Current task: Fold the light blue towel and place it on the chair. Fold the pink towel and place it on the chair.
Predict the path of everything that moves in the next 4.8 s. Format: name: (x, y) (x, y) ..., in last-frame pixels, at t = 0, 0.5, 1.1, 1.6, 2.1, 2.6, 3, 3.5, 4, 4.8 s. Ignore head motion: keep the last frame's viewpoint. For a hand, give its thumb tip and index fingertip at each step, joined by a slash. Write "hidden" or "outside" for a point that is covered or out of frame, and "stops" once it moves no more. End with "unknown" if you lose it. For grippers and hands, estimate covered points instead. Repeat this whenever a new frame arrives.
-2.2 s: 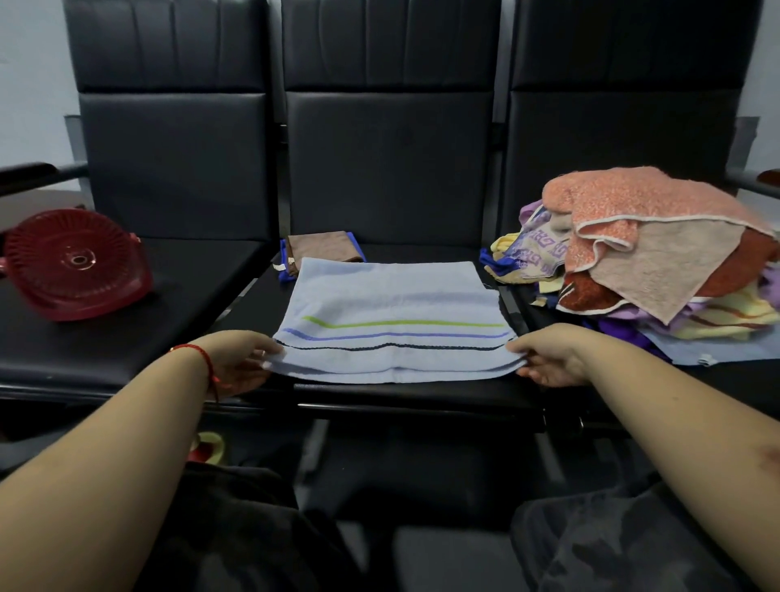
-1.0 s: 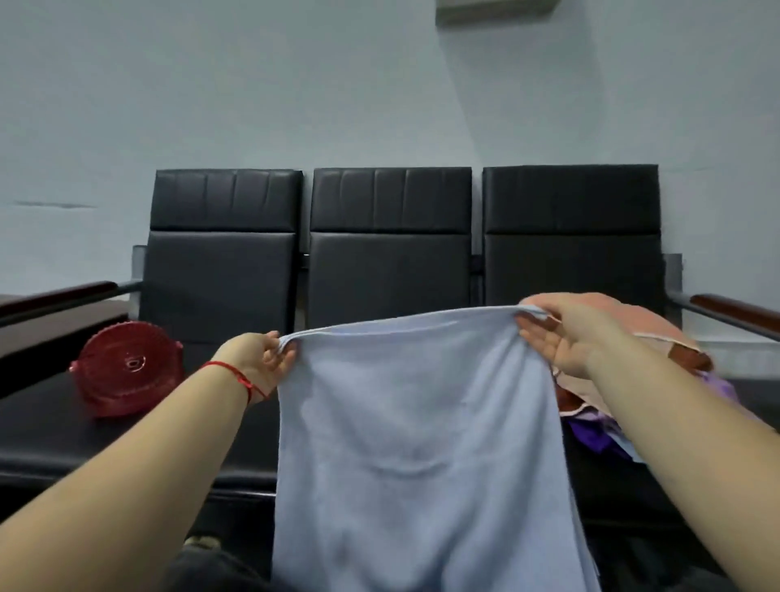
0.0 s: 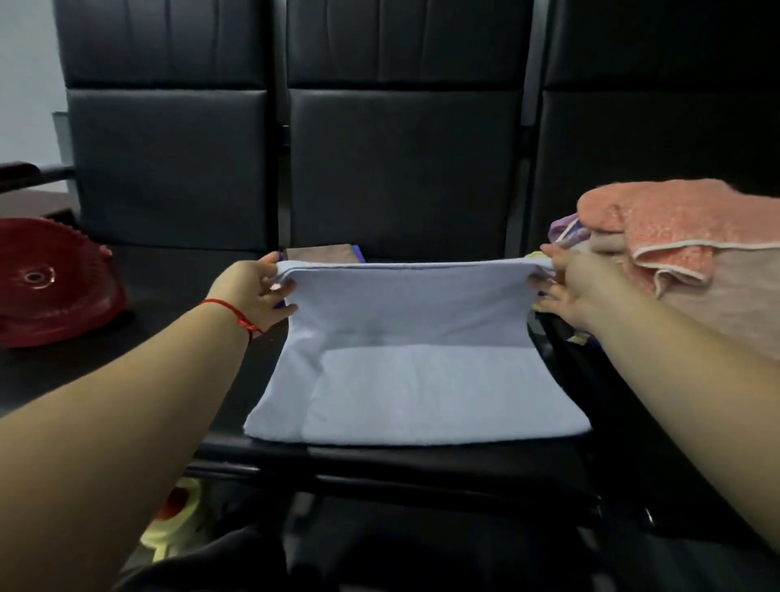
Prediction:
light blue striped towel: (417, 360) (415, 380) (415, 388) (346, 392) (353, 384) (363, 389) (352, 288) (328, 274) (329, 262) (327, 260)
salmon pink towel: (676, 220) (676, 220) (676, 220) (676, 220) (676, 220) (676, 220) (676, 220) (676, 220) (676, 220) (648, 247)
left hand: (276, 277)/(282, 258) (259, 389)/(262, 389) (265, 427)/(260, 427) (270, 397)/(265, 421) (280, 401)/(272, 404) (308, 377)/(305, 336) (300, 281)/(299, 248) (296, 267)/(292, 245) (302, 264)/(294, 234) (670, 247)/(638, 223)
right hand: (543, 257)/(535, 244) (570, 400)/(573, 400) (562, 388)/(559, 373) (308, 324)/(314, 327) (403, 398)/(427, 408) (418, 387)/(386, 356) (396, 266)/(378, 240) (363, 259)/(351, 247) (380, 261)/(387, 239) (757, 263)/(762, 230)

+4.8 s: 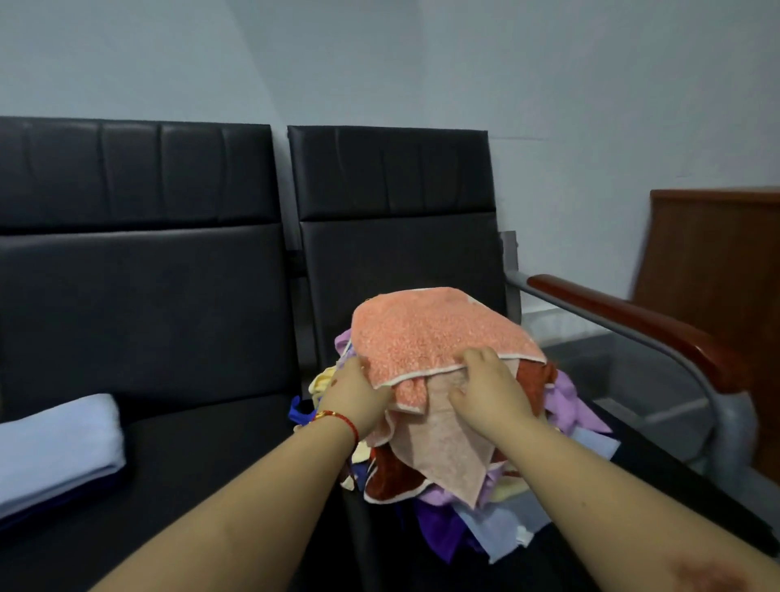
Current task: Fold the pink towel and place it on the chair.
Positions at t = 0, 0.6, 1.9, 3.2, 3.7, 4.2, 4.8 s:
salmon pink towel: (433, 332) (404, 316) (191, 557) (171, 471) (183, 461) (152, 453) outside
left hand: (386, 385)/(367, 359) (351, 270)/(362, 277) outside outside outside unknown
right hand: (452, 385)/(454, 351) (470, 312)/(465, 295) outside (207, 322)/(171, 256) (185, 393)/(221, 264) (168, 243)/(219, 274) (272, 505)/(280, 511)

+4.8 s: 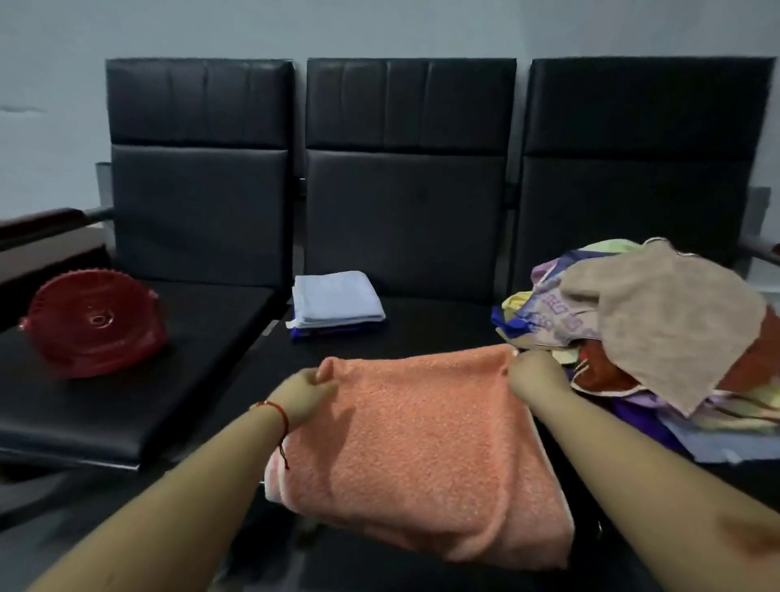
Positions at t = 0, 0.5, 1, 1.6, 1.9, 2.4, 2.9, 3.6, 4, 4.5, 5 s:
salmon pink towel: (420, 452) (406, 420) (419, 412) (418, 402) (418, 406) (414, 416) (413, 420) (441, 382) (427, 518) (425, 455) (431, 468)
left hand: (340, 381)/(332, 386) (370, 355)/(341, 326) (376, 343)/(361, 353) (336, 447)/(298, 418) (327, 463)/(319, 466) (295, 449)/(280, 460) (294, 461)/(291, 469) (241, 292)/(254, 266) (302, 396)/(312, 371) (331, 374)/(326, 350) (295, 381)/(301, 349)
right hand: (514, 361)/(512, 370) (435, 352)/(451, 334) (434, 369)/(440, 352) (516, 443)/(543, 422) (529, 430)/(535, 429) (533, 465)/(536, 468) (532, 467)/(537, 491) (689, 272)/(672, 262) (550, 388)/(542, 371) (535, 354)/(536, 337) (540, 368)/(539, 348)

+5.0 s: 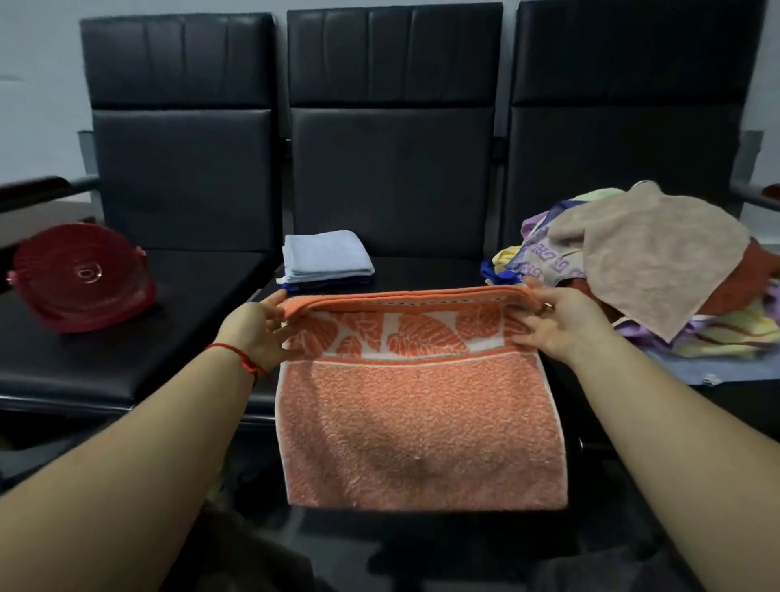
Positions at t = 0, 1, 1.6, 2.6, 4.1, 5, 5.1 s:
salmon pink towel: (417, 397) (408, 358) (405, 364) (403, 369) (326, 391) (335, 365) (339, 350)
left hand: (280, 317)/(287, 291) (276, 313)/(294, 297) (293, 350)/(293, 356) (288, 415)/(282, 417) (269, 399)/(274, 405) (283, 350)/(297, 329) (294, 331)/(301, 314)
right hand: (523, 298)/(522, 277) (518, 307)/(510, 297) (519, 353)/(521, 352) (523, 379)/(529, 373) (292, 371)/(307, 334) (357, 342)/(376, 318) (363, 324)/(362, 292)

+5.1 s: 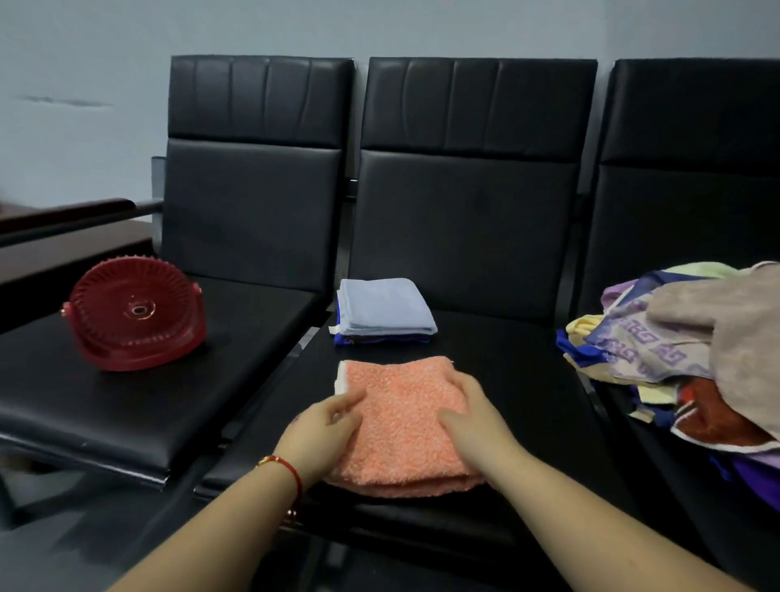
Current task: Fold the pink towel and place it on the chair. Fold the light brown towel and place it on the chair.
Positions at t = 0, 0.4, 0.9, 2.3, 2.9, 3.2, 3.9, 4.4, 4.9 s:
salmon pink towel: (400, 425) (392, 306) (380, 310) (385, 291) stops
light brown towel: (737, 332) (737, 332) hidden (652, 337) (547, 337) (482, 493) (458, 506) (468, 516) (465, 494)
left hand: (360, 407)/(367, 384) (356, 301)/(365, 279) (355, 306)/(358, 290) outside (758, 258)/outside (554, 405)/(546, 416) (453, 476)/(425, 488) (389, 464)/(370, 472) (384, 437)/(410, 452)
right hand: (441, 408)/(440, 365) (427, 291)/(415, 272) (405, 301)/(405, 285) outside outside (669, 428)/(660, 411) (551, 495)/(596, 511) (644, 517)/(661, 534) (637, 464)/(604, 489)

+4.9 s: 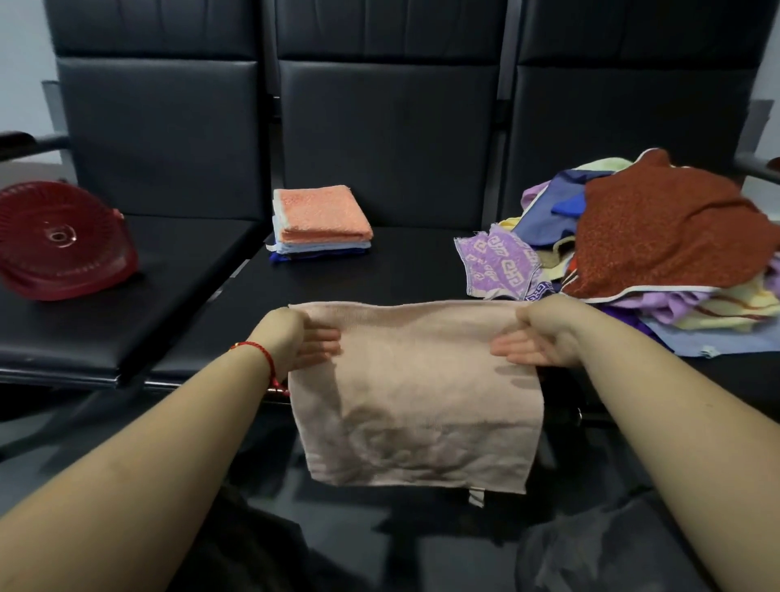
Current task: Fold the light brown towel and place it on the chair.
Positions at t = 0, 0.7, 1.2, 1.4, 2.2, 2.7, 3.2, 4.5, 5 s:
light brown towel: (417, 393) (425, 359) (430, 370) (392, 346) (368, 349) (373, 329) (365, 333) stops
left hand: (309, 321)/(334, 331) (312, 337)/(294, 324) (326, 336)/(337, 310) (300, 313)/(301, 279) (264, 307)/(265, 304) (288, 308)/(255, 284) (261, 368)/(259, 349) (266, 329)/(252, 356) (271, 349)/(265, 364)
right hand: (518, 317)/(494, 340) (516, 301)/(516, 283) (507, 337)/(492, 314) (473, 320)/(467, 288) (453, 330)/(440, 305) (451, 315)/(467, 287) (470, 352)/(470, 339) (462, 339)/(481, 338) (472, 341)/(483, 344)

